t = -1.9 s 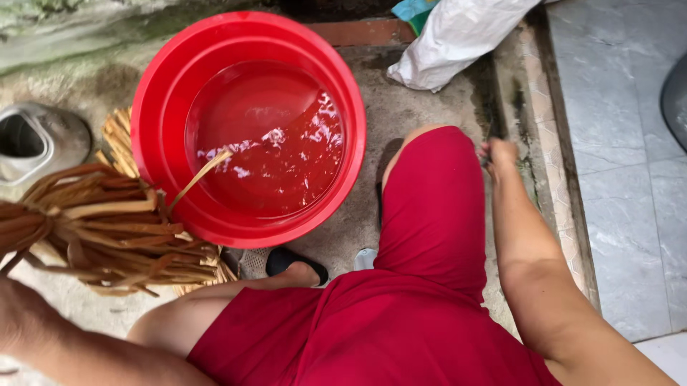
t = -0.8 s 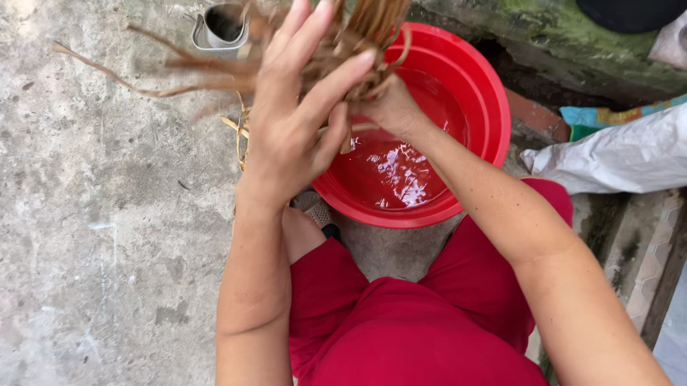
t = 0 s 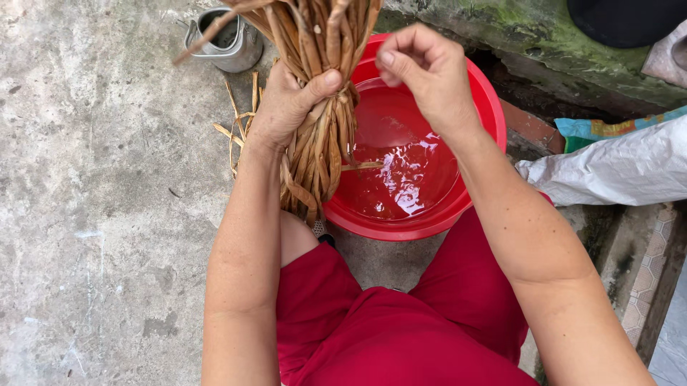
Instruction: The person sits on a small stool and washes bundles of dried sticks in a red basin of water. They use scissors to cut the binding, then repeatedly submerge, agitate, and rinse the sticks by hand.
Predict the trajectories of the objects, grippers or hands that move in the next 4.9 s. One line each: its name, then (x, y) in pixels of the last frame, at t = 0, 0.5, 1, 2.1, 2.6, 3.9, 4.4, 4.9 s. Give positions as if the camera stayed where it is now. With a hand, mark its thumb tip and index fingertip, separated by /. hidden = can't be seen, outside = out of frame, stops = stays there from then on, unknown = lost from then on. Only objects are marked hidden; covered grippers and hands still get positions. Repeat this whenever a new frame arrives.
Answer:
large bundle of dried stalks: (322, 96) (327, 96) (323, 103) (316, 103) (301, 98) (310, 83) (198, 128) (230, 161)
single dried binding strand: (343, 94) (341, 98) (342, 111) (389, 119) (387, 113) (326, 156) (366, 318) (412, 263)
left hand: (338, 78)/(334, 52) (316, 58)/(334, 51) (349, 79)/(343, 59) (337, 77)/(324, 47) (320, 75)/(308, 48) (321, 61)/(289, 45) (156, 73)/(134, 73) unknown
right hand: (381, 61)/(377, 53) (340, 111)/(352, 84) (340, 113)/(350, 101) (366, 102)/(365, 126) (371, 97)/(363, 122) (323, 175)/(327, 173) (386, 323)/(391, 318) (407, 267)/(413, 265)

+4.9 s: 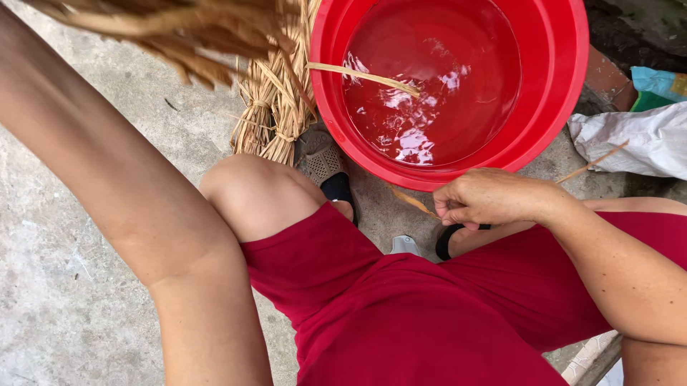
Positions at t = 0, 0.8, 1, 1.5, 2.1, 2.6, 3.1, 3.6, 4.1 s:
large bundle of dried stalks: (241, 66) (270, 109) (269, 105) (210, 71) (215, 95) (212, 94) (219, 61) (232, 46) (232, 46)
single dried binding strand: (451, 218) (439, 209) (440, 209) (443, 198) (282, 139) (323, 164) (389, 79) (487, 75) (452, 116)
right hand: (445, 221)/(452, 219) (440, 209)/(446, 210) (444, 208)/(447, 210) (441, 197)/(445, 198) (300, 134)/(296, 133) (333, 185)/(322, 169) (425, 85)/(416, 67) (468, 123)/(466, 120) (427, 126)/(425, 127)

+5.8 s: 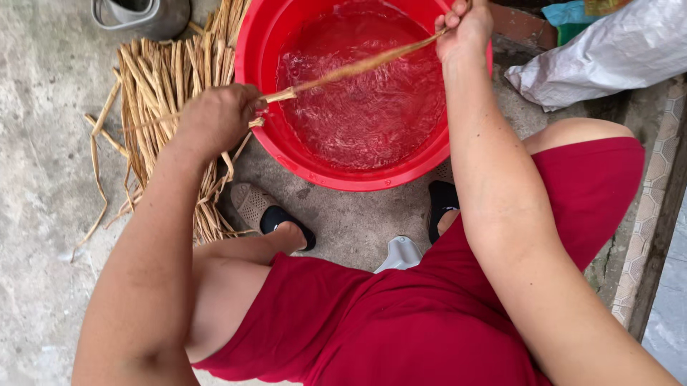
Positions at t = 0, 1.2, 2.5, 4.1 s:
single dried binding strand: (354, 68) (323, 88) (440, 27) (386, 35)
red plastic basin: (363, 73) (363, 73) (386, 71) (312, 98)
left hand: (263, 103)/(256, 99) (337, 133)/(327, 133) (272, 142)/(266, 142) (218, 159)/(230, 170)

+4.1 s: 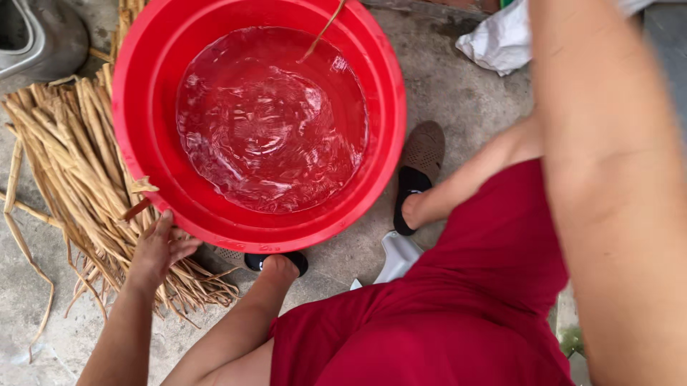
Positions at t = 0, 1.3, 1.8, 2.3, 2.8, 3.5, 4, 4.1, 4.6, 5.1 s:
single dried binding strand: (327, 27) (453, 116) stops
red plastic basin: (260, 113) (279, 108) stops
small handful of dried stalks: hidden hidden hidden hidden (112, 182) outside (236, 111) (257, 128) (264, 127) (266, 116)
left hand: (169, 207)/(187, 213) (288, 215)/(298, 216) (306, 220)/(315, 222) (208, 294)/(216, 297) (155, 184)/(87, 182) outside (249, 125)/(242, 63) (250, 135)/(239, 95) (302, 212)/(296, 198) (160, 119)/(173, 122)
right hand: outside (457, 234)/(458, 233) (421, 219)/(423, 219) (405, 223)/(407, 223) (389, 219)/(392, 219) (513, 113)/(514, 114) (311, 66)/(320, 26) (317, 98)/(328, 51) (305, 142)/(308, 73) (304, 142)/(314, 135)

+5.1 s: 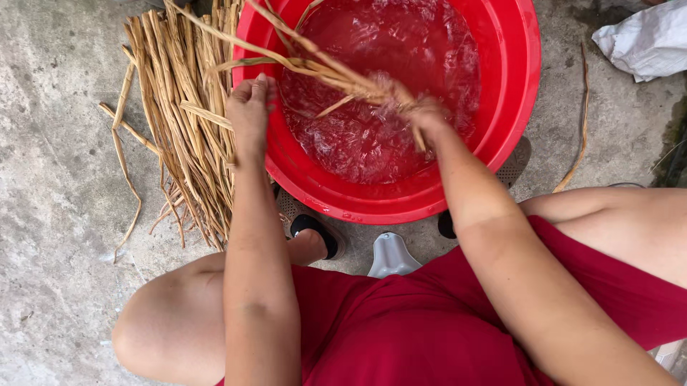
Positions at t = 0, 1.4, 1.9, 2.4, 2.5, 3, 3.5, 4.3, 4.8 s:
small handful of dried stalks: (360, 84) (374, 95) (384, 94) (376, 98) (359, 94) (363, 90) (399, 101) (352, 118) (352, 129)
left hand: (270, 71)/(279, 76) (358, 98)/(380, 97) (401, 101)/(392, 95) (406, 141)/(410, 134) (343, 85)/(355, 89) (360, 90)/(385, 85) (407, 100)/(410, 106) (334, 75)/(366, 64) (331, 81)/(356, 71)
right hand: (393, 118)/(402, 112) (377, 88)/(377, 89) (391, 85)/(389, 99) (371, 84)/(372, 71) (343, 93)/(343, 88) (350, 82)/(348, 63) (433, 68)/(431, 80) (326, 94)/(316, 76) (335, 101)/(334, 97)

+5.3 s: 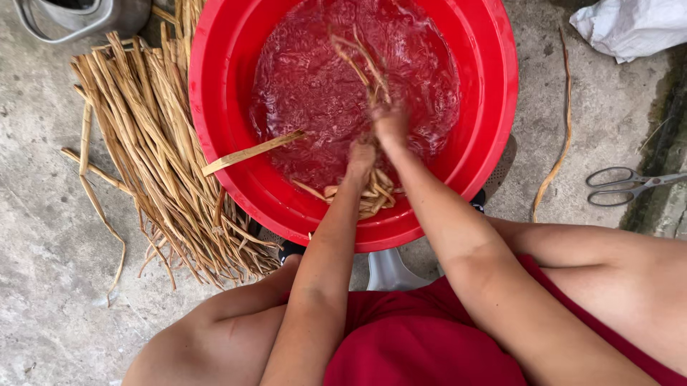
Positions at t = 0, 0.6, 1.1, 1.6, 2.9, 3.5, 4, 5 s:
small handful of dried stalks: (374, 134) (357, 73) (333, 91) (315, 97) (317, 95) (336, 109) (364, 118) (371, 121)
left hand: (379, 128)/(381, 130) outside (344, 129)/(337, 114) (303, 105)/(328, 86) (297, 96)/(333, 79) (340, 100)/(364, 96) (330, 101)/(346, 107) (373, 112)/(380, 108)
right hand: (373, 93)/(372, 85) (432, 8)/(405, 6) (356, 120)/(354, 122) (293, 146)/(316, 112) (292, 138)/(298, 94) (326, 94)/(326, 75) (355, 75)/(348, 103) (371, 73)/(371, 75)

